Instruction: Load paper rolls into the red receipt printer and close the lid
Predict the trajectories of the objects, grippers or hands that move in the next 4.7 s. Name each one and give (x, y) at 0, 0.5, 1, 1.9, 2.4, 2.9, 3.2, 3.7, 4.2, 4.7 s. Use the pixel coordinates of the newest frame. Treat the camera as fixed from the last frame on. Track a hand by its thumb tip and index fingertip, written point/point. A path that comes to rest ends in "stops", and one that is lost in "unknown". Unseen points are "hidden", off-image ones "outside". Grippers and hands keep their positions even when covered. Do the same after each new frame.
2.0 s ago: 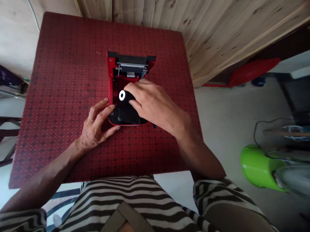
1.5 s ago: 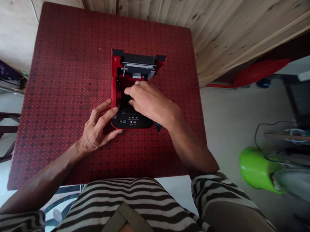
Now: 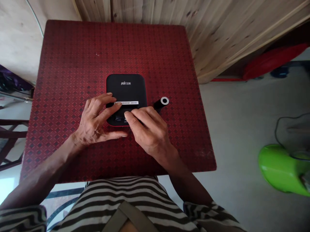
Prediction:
receipt printer lid: (126, 91) (127, 64) stops
black paper roll: hidden hidden hidden (125, 96) (123, 97) (123, 95) (143, 97) (149, 132) stops
black paper roll: (162, 102) (162, 102) (162, 102) (162, 102) (162, 102) (162, 102) (162, 102) (162, 102) (162, 102) (175, 101)
left hand: (126, 134)/(124, 105) (114, 128)/(111, 111) (115, 128)/(111, 111) (117, 127)/(112, 111) (119, 129)/(112, 106) stops
right hand: (130, 120)/(122, 116) (144, 132)/(145, 127) (138, 126)/(140, 118) (153, 118)/(153, 104) (125, 94)/(119, 95) (125, 95)/(117, 89) (142, 102)/(134, 83) (145, 135)/(145, 128) (179, 110)/(180, 98) (173, 106)/(162, 96)

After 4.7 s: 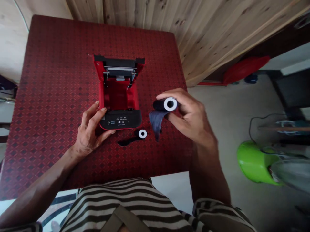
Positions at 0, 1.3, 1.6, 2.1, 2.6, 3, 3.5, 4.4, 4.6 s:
receipt printer lid: (119, 67) (119, 67) (119, 67) (119, 67) (123, 89) (121, 93) (121, 93) (123, 69) (123, 69)
black paper roll: (166, 104) (119, 101) (118, 102) (119, 104) hidden hidden hidden hidden hidden
left hand: (114, 131)/(105, 109) (112, 131)/(105, 109) (113, 131)/(105, 109) (101, 97)/(86, 48) (114, 120)/(117, 96) (117, 136)/(117, 109) (120, 138)/(115, 106) (111, 132)/(105, 117) (111, 131)/(106, 116)
right hand: (164, 109)/(154, 100) (124, 97)/(116, 100) (123, 101)/(112, 104) (128, 113)/(121, 115) (126, 117)/(120, 116) (129, 120)/(118, 118) (135, 123)/(126, 111) (139, 112)/(134, 108) (139, 112)/(134, 109)

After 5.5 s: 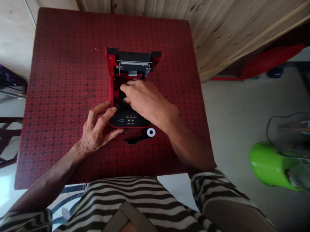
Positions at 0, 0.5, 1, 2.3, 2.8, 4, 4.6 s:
black paper roll: (150, 133) (150, 133) (150, 133) (142, 106) (126, 100) stops
black paper roll: (125, 96) (126, 95) (171, 101) hidden hidden hidden hidden
right hand: (125, 91)/(121, 96) (124, 96)/(121, 94) (169, 105)/(173, 97) (147, 118)/(138, 103) (129, 97)/(125, 102) (129, 96)/(124, 99) (127, 110)/(125, 112)

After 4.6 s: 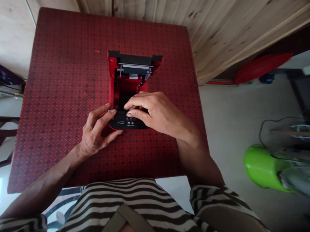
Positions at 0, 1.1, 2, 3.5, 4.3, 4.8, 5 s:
receipt printer lid: (135, 65) (135, 65) (135, 65) (131, 92) (134, 64) stops
left hand: (121, 130)/(117, 111) (121, 130)/(115, 111) (122, 137)/(111, 108) (126, 136)/(123, 107) (118, 130)/(112, 114) (118, 129)/(115, 115) (119, 129)/(115, 115)
right hand: (127, 112)/(125, 113) (123, 105)/(126, 114) (127, 102)/(125, 109) (135, 124)/(131, 119) (153, 131)/(150, 110) (152, 128)/(149, 111) (164, 114)/(159, 103)

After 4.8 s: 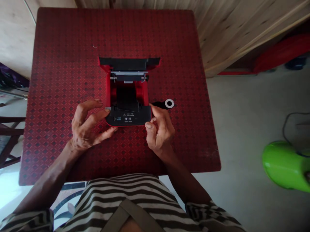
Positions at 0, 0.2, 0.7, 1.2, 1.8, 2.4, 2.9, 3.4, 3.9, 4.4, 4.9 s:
receipt printer lid: (129, 68) (129, 68) (129, 68) (129, 68) (129, 68) (129, 68) (129, 68) (129, 68) (129, 68) (129, 68) (128, 80)
black paper roll: (127, 97) (127, 97) (122, 95) (124, 96) (151, 141) (147, 137) stops
black paper roll: (167, 104) (167, 104) (167, 104) (167, 104) (167, 104) (167, 104) (212, 112) (123, 96) (126, 98) (123, 100) hidden
left hand: (116, 126)/(111, 112) (116, 127)/(110, 112) (115, 129)/(108, 111) (115, 128)/(103, 109) (118, 128)/(106, 108) (118, 129)/(105, 107) (117, 127)/(106, 108) (115, 129)/(105, 110) (116, 128)/(105, 109) (97, 113)/(87, 80) (112, 104)/(122, 87)
right hand: (149, 124)/(146, 107) (161, 110)/(156, 98) (125, 94)/(121, 97) (124, 98)/(122, 97) (151, 146)/(149, 136) (173, 116)/(180, 106) (194, 120)/(200, 102) (134, 96)/(125, 98) (131, 96)/(125, 98) (130, 110)/(124, 111) (136, 113)/(126, 117)

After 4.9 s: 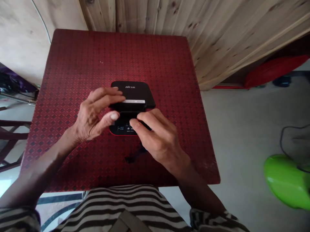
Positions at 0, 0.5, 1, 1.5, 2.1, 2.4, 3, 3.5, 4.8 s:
receipt printer lid: (132, 94) (130, 99) (132, 76) stops
black paper roll: hidden hidden hidden hidden (129, 108) (129, 108) (124, 107) (124, 105) (163, 119)
left hand: (119, 115)/(127, 100) (126, 144)/(127, 112) (125, 141)/(120, 113) (119, 135)/(115, 120) (120, 135)/(114, 121) (122, 137)/(113, 120) (120, 137)/(110, 121) stops
right hand: (138, 123)/(129, 126) (140, 126)/(130, 127) (158, 119)/(155, 112) (149, 116)/(143, 120) (150, 118)/(142, 121) (147, 119)/(139, 120) (125, 104)/(122, 108) (124, 108)/(121, 107) (146, 148)/(152, 135)

